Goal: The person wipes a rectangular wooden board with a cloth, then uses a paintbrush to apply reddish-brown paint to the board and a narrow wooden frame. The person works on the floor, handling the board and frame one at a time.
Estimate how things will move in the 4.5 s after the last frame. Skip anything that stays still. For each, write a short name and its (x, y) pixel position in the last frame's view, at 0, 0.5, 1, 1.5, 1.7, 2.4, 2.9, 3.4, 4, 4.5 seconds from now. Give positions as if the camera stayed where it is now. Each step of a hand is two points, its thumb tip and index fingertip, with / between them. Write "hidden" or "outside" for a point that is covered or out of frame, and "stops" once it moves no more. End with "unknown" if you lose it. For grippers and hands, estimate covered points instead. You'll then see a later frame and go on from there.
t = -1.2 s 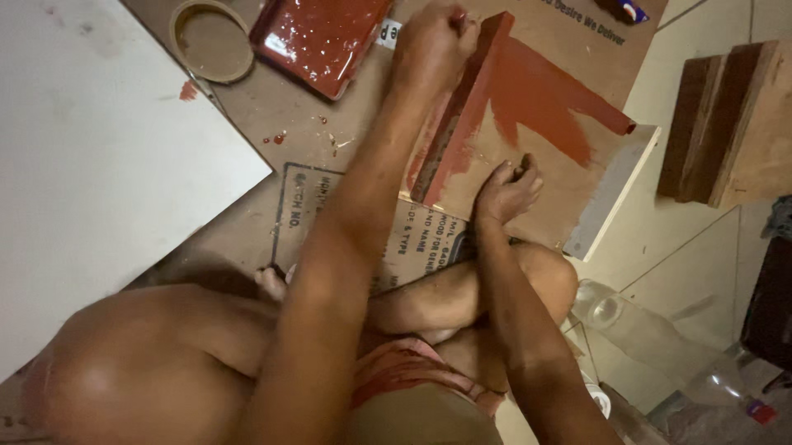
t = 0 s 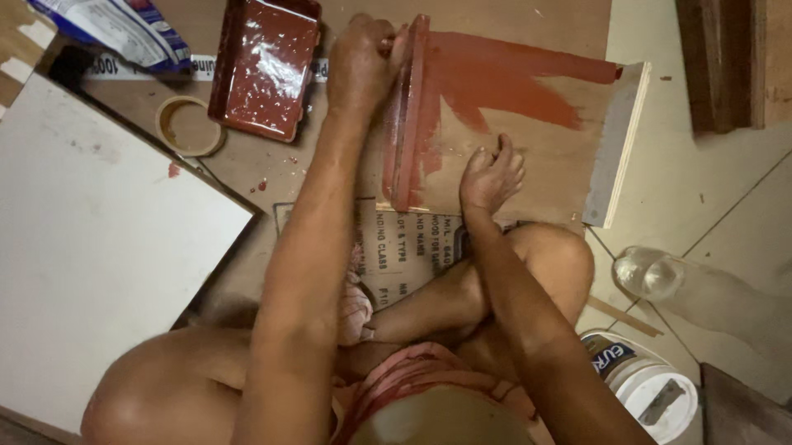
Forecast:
red-handled paintbrush: (390, 46) (377, 92) (361, 91) (367, 90) (370, 87) (217, 82) (354, 60) (355, 11) (369, 28) (377, 66)
left hand: (401, 50)/(388, 55) (385, 91)/(381, 88) (374, 81)/(367, 85) (371, 86)/(369, 85) (360, 81)/(355, 80) (220, 67)/(223, 69) (336, 55)/(335, 51) (365, 10)/(359, 3) (366, 41)/(359, 39) (382, 79)/(368, 96)

